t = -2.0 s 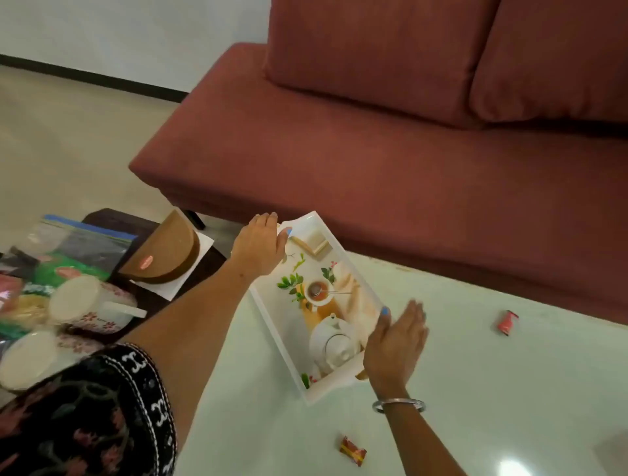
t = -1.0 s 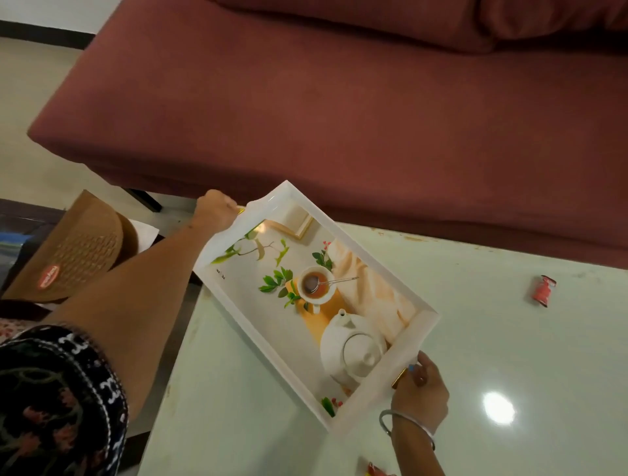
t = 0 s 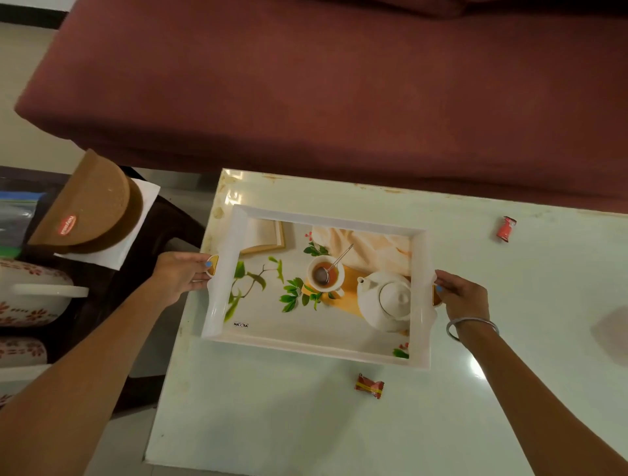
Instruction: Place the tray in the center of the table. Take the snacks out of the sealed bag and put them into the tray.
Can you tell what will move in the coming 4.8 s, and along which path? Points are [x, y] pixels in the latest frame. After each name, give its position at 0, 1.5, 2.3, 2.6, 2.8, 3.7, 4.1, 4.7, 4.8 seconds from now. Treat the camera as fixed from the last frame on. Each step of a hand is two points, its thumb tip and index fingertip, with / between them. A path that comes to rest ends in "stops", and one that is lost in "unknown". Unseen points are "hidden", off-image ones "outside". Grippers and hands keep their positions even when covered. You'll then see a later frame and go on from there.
white tray with teapot print: [322, 287] [298, 292] stops
clear zip bag with blue seal: [15, 224] [15, 224] [41, 273] [89, 280] [89, 284] [157, 134] [310, 164] [364, 268] [364, 273]
orange and black snack packet: outside outside outside outside outside [44, 109] hidden hidden hidden
green Soya Sticks packet: outside outside [31, 289] [87, 292] [92, 295] [140, 183] [232, 250] [363, 345] [364, 351]
left hand: [214, 263]/[212, 259] outside outside outside outside outside [248, 55]/[247, 112] [451, 313]/[447, 302] [456, 326]/[450, 320]
right hand: [438, 294]/[433, 276] [344, 185]/[354, 155] outside outside/[23, 180] outside/[36, 193] outside [300, 188]/[265, 153] [457, 289]/[436, 296] [446, 296]/[430, 307]

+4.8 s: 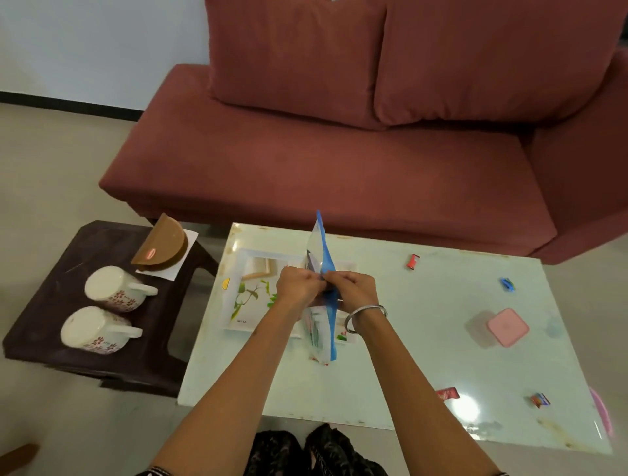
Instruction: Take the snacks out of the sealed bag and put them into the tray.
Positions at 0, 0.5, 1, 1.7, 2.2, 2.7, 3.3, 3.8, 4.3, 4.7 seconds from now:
clear zip bag with blue seal: [322, 290] [316, 287] [320, 270] [330, 262] [348, 276] [351, 313] [328, 305] [294, 285] [289, 290] [299, 299]
orange and black snack packet: hidden hidden hidden hidden [337, 265] [334, 284] [314, 281] [386, 221] [346, 303] [356, 315]
green Soya Sticks packet: [316, 332] [301, 331] [317, 328] [334, 329] [328, 300] [308, 342] [300, 343] [280, 298] [274, 305] [281, 311]
left hand: [329, 284]/[327, 282] [317, 277]/[325, 276] [320, 257]/[321, 271] [323, 261]/[319, 267] [299, 266]/[312, 264] [317, 274]/[330, 252] [306, 283]/[309, 266] [252, 268]/[257, 246] [246, 283]/[250, 261] [265, 292]/[267, 269]
right hand: [322, 271]/[321, 278] [318, 272]/[315, 282] [332, 262]/[327, 273] [344, 269]/[349, 272] [418, 266]/[418, 265] [328, 299]/[342, 297] [323, 273]/[334, 272] [420, 208]/[428, 204] [368, 309]/[359, 305] [379, 287]/[377, 286]

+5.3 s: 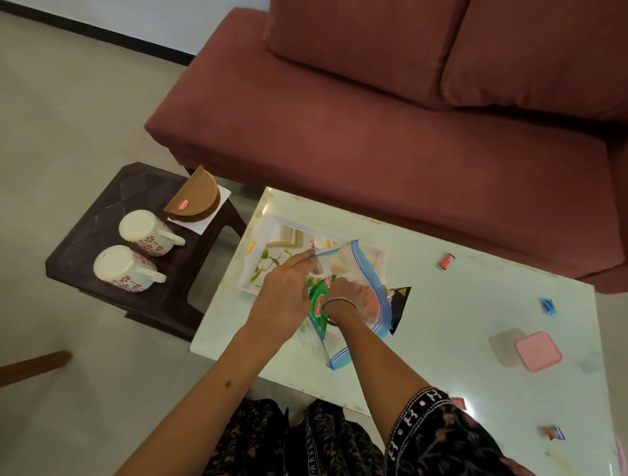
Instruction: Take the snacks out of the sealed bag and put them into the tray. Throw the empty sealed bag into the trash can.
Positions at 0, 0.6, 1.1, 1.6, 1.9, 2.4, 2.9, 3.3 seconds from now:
clear zip bag with blue seal: [345, 299] [300, 258] [290, 260] [306, 257] [352, 270] [338, 257] [348, 336] [443, 427]
green Soya Sticks packet: [319, 299] [400, 206] [373, 256] [383, 271] stops
left hand: [313, 280]/[315, 250] [263, 248]/[267, 225] [254, 249]/[257, 228] [266, 243]/[274, 224] [268, 244]/[293, 235] [339, 264]/[305, 247] [336, 317]/[349, 305] [427, 427]/[438, 394]
right hand: [325, 301]/[331, 294] [452, 189]/[442, 182] [390, 257]/[385, 252] [398, 269]/[405, 262] [358, 261]/[355, 284] [342, 248]/[327, 248] [358, 320]/[356, 318] [492, 394]/[425, 371]

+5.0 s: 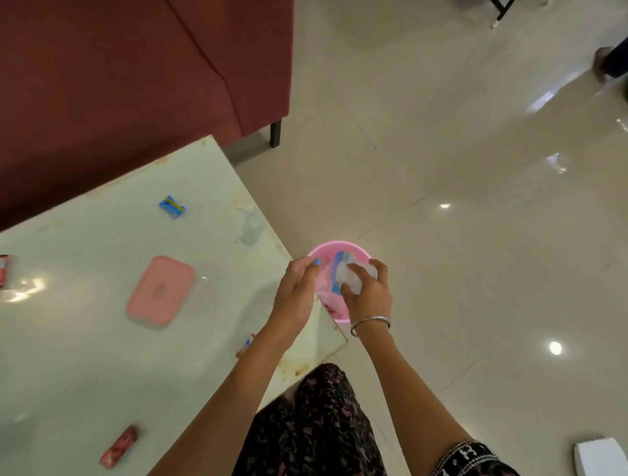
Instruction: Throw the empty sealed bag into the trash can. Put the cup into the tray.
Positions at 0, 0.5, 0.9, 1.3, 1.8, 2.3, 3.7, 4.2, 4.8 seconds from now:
clear zip bag with blue seal: [351, 275] [336, 276] [341, 282] [341, 282] [341, 282] hidden hidden hidden hidden
left hand: [315, 259]/[317, 255] [317, 257]/[322, 250] [284, 255]/[287, 245] [31, 306]/[46, 281] outside unknown
right hand: [346, 284]/[348, 265] [333, 288]/[340, 263] [350, 248]/[354, 242] [254, 197]/[262, 193] outside unknown

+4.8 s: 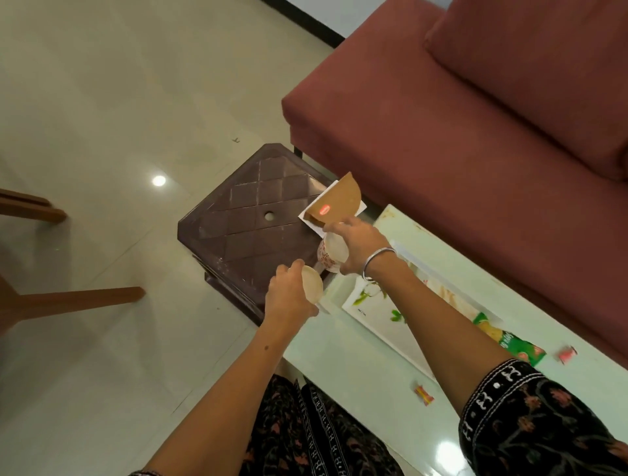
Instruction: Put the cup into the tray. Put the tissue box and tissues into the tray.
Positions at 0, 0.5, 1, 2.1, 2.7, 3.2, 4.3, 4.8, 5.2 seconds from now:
white mug with red flowers: [307, 286] [404, 324] [431, 335] [433, 339] stops
white mug with red flowers: [334, 251] [434, 299] [442, 310] [444, 308] stops
brown semicircular tissue holder: [336, 202] [336, 202] [336, 202] [336, 202] [336, 202] [338, 201] [382, 238] [402, 289] [394, 290]
left hand: [322, 314]/[305, 267] [423, 355]/[401, 304] [446, 359]/[431, 317] [435, 359]/[416, 314] [346, 275]/[331, 256] [326, 224]/[323, 203] [372, 241]/[369, 231] [395, 293]/[394, 282] [387, 299]/[385, 286]
right hand: [342, 276]/[330, 230] [450, 326]/[432, 278] [456, 330]/[441, 292] [472, 321]/[451, 287] [396, 252]/[396, 238] [338, 213]/[353, 215] [389, 239]/[403, 237] [408, 296]/[413, 286] [399, 301]/[403, 288]

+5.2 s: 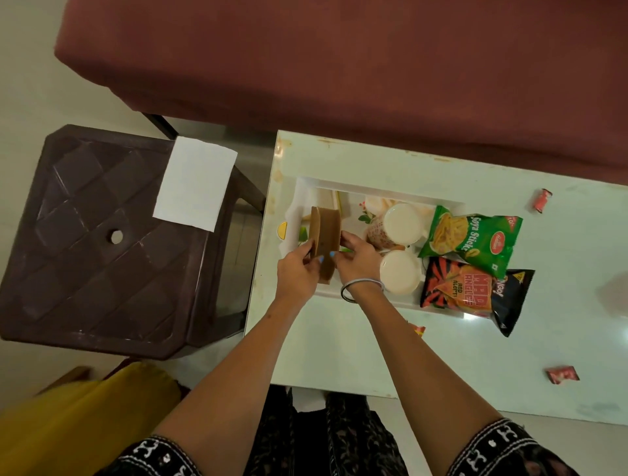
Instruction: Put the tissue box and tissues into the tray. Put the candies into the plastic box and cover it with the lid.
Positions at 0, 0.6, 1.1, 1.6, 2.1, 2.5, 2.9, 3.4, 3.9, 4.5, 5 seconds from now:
white folded tissue: [195, 184] [195, 184] [195, 184] [198, 180] [229, 209] [322, 225] [330, 225] [326, 225] [325, 236] [330, 246] [330, 246]
left hand: [322, 257]/[315, 241] [315, 252]/[309, 237] [168, 196]/[165, 194] [185, 197]/[159, 198] [212, 233]/[214, 220] [302, 253]/[308, 241] [321, 258]/[322, 244] [320, 257]/[329, 268] [316, 271]/[314, 255] [319, 259]/[321, 255] [276, 243]/[271, 235]
right hand: [335, 254]/[335, 233] [332, 246]/[341, 228] [227, 206]/[245, 204] [198, 205]/[212, 210] [223, 238]/[247, 221] [319, 250]/[329, 243] [328, 266]/[333, 243] [328, 261]/[326, 262] [326, 275]/[324, 260] [504, 270]/[501, 262] [502, 289]/[491, 285]

